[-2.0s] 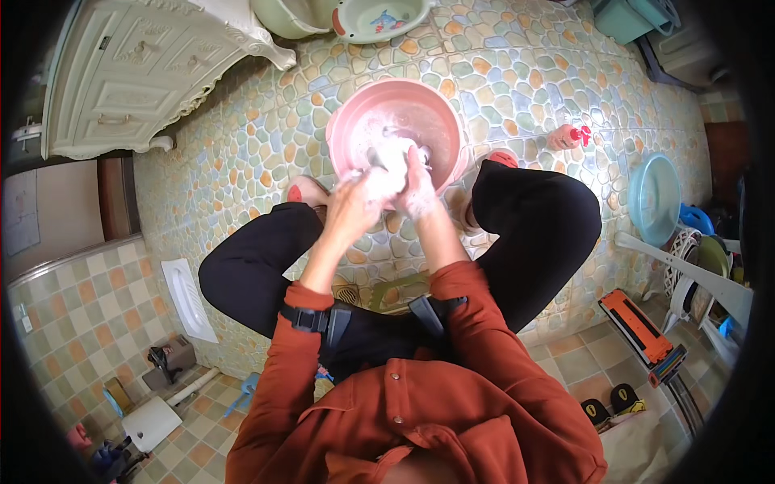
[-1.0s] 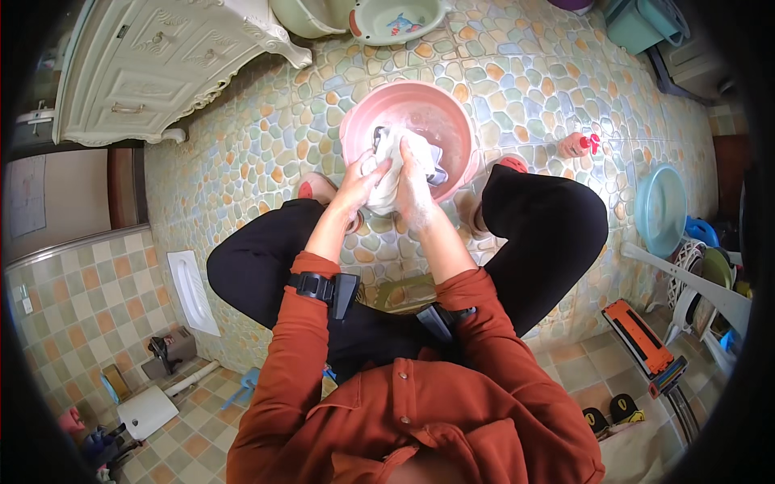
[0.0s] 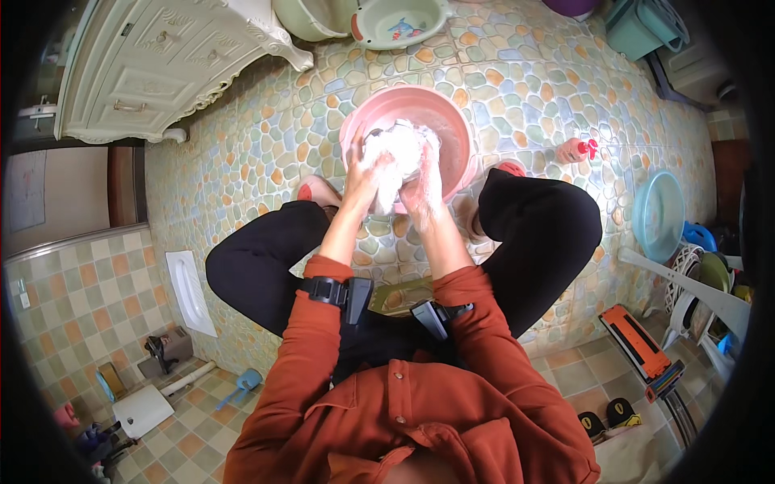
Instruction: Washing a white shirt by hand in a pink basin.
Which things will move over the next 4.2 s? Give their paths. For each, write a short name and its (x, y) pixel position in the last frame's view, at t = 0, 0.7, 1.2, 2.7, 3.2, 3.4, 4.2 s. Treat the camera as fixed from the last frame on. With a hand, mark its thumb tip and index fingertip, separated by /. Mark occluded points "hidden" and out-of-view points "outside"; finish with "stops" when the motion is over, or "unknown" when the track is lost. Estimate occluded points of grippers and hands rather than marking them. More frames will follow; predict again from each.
white shirt: (396, 154) (419, 164) (387, 173) (378, 133) (359, 151) (356, 143) (322, 112)
left hand: (392, 158)/(376, 140) (429, 174)/(410, 152) (383, 159)/(376, 156) (315, 124)/(339, 112) (266, 127)/(272, 116) (253, 124)/(256, 112) (204, 82)/(186, 84)
right hand: (428, 143)/(409, 136) (416, 149)/(403, 143) (402, 158)/(399, 154) (464, 60)/(446, 78) (446, 123)/(436, 80) (458, 102)/(451, 64) (432, 75)/(420, 32)

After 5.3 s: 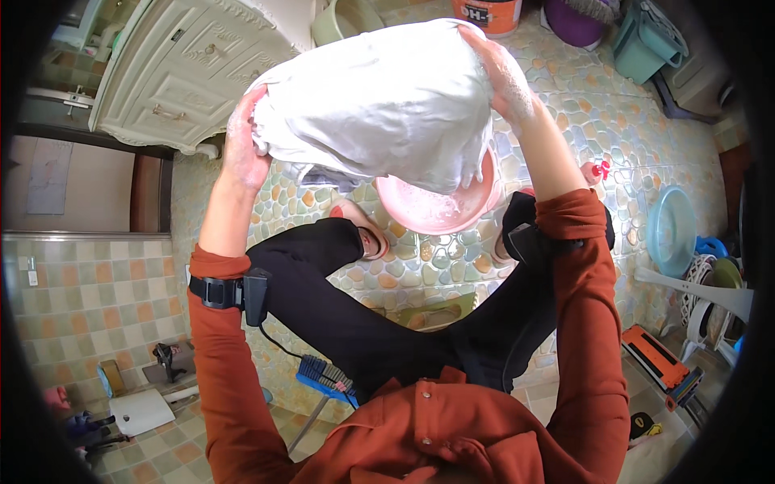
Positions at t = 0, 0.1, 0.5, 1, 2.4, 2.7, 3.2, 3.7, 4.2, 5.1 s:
white shirt: (378, 106) (376, 108) (372, 103) (396, 129) (376, 152) (379, 164) (409, 165) (418, 171) (433, 167) (408, 169)
left hand: (258, 92)/(273, 84) (259, 90)/(275, 81) (253, 94)/(275, 83) (309, 104)/(328, 98) (285, 134)/(315, 114) (296, 146)/(322, 126) (436, 208)/(419, 207) (471, 208)/(464, 203) (402, 143)/(406, 153) (404, 197)/(409, 174)
right hand: (464, 31)/(444, 34) (463, 31)/(442, 35) (462, 29)/(441, 33) (454, 34)/(429, 38) (439, 144)/(416, 140) (451, 148)/(427, 142) (449, 143)/(406, 146) (438, 146)/(408, 150) (424, 152)/(413, 148) (448, 139)/(422, 141)

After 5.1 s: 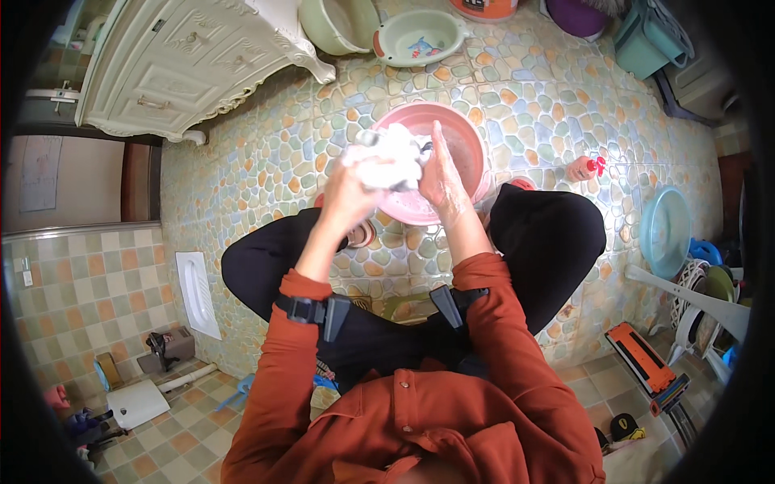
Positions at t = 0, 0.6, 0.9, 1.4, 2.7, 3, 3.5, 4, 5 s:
white shirt: (390, 159) (411, 160) (415, 158) (413, 154) (364, 154) (357, 131) (321, 150) (333, 158) (230, 110)
left hand: (385, 188)/(390, 164) (425, 195)/(429, 170) (432, 176)/(422, 154) (419, 144)/(399, 139) (317, 140)/(328, 143) (285, 119)/(305, 112) (291, 128)/(319, 114) (266, 119)/(281, 120) (89, 105)/(113, 95)
right hand: (433, 127)/(406, 128) (397, 169)/(387, 142) (409, 141)/(398, 137) (420, 133)/(398, 127) (416, 139)/(417, 130) (438, 126)/(433, 112) (362, 135)/(354, 57) (330, 66)/(355, 51) outside

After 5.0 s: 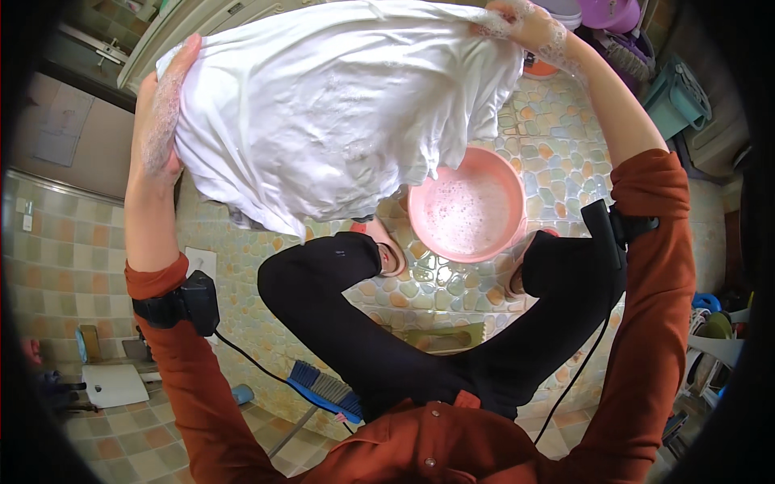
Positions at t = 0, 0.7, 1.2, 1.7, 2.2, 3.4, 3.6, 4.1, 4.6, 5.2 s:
white shirt: (337, 106) (324, 106) (330, 102) (356, 110) (318, 141) (465, 125) (430, 100) (456, 118) (443, 102) (429, 108)
left hand: (196, 39)/(217, 45) (177, 19)/(212, 18) (171, 4)/(210, 1) (141, 23)/(178, 14) outside/(272, 11) (447, 129)/(399, 107) (413, 131)/(386, 119) (353, 126)/(356, 131) (320, 44)/(327, 50) (292, 21)/(316, 30)
right hand: (491, 29)/(488, 28) (480, 6)/(483, 11) (493, 11)/(500, 20) (506, 32)/(494, 37) (419, 95)/(393, 72) (423, 53)/(428, 69) (416, 49)/(418, 59) (521, 14)/(522, 19) (559, 30)/(550, 36) (548, 42)/(534, 54)

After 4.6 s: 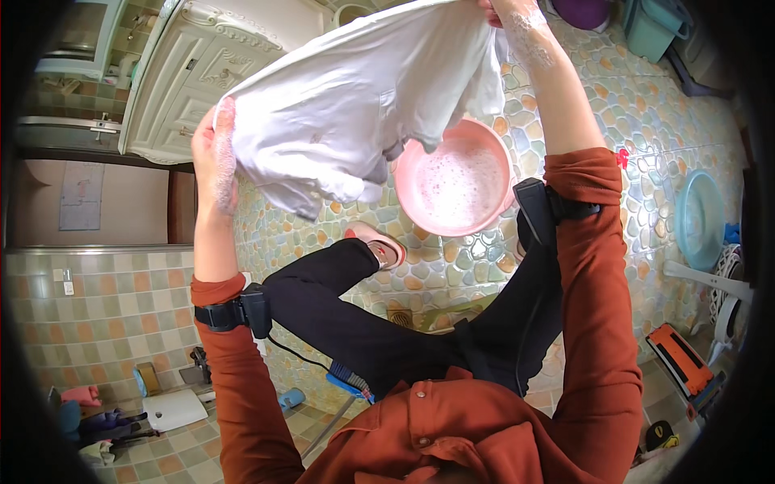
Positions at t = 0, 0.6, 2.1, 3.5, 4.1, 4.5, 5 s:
white shirt: (361, 106) (342, 121) (352, 143) (455, 187) (460, 190) (463, 185) (468, 175)
left hand: (227, 102)/(243, 98) (188, 103)/(218, 93) (207, 124)/(233, 117) (451, 182)/(442, 168) (450, 173)/(449, 169) (461, 168)/(446, 161) (491, 165)/(480, 160)
right hand: outside outside/(455, 14) (464, 50)/(423, 44) (462, 193)/(464, 174) (463, 172)/(470, 160) (489, 161)/(499, 162) (486, 150)/(474, 160)

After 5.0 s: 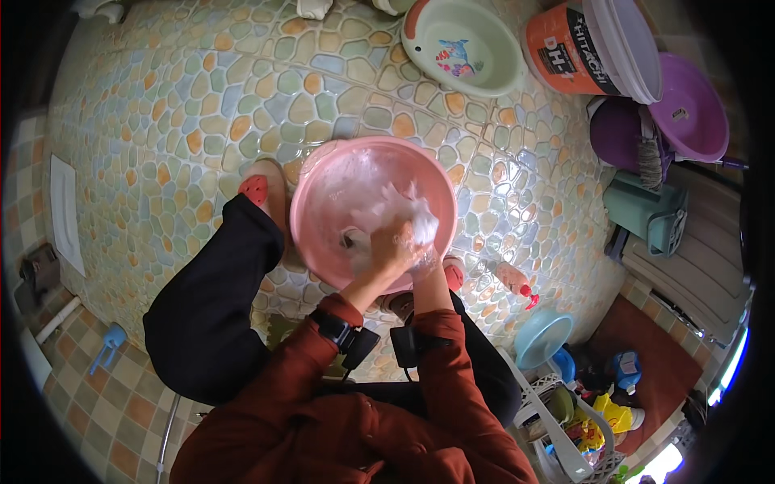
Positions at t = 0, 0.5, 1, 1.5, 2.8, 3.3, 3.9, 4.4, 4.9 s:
white shirt: (390, 220) (370, 208) (401, 227) (381, 217) (369, 210) (372, 222) (362, 215) (379, 244) (374, 237)
left hand: (427, 240)/(417, 221) (362, 174)/(338, 152) (425, 260)/(418, 238) (394, 189)/(377, 170) (345, 202)/(325, 179) (380, 190)/(362, 175) (406, 206)/(393, 194) (389, 253)/(391, 233) (332, 219)/(330, 196)
right hand: (425, 201)/(403, 198) (417, 217)/(417, 212) (425, 210)/(399, 208) (406, 210)/(399, 206) (384, 223)/(386, 229) (405, 183)/(390, 185) (410, 203)/(398, 200) (415, 241)/(426, 216) (441, 238)/(452, 230)

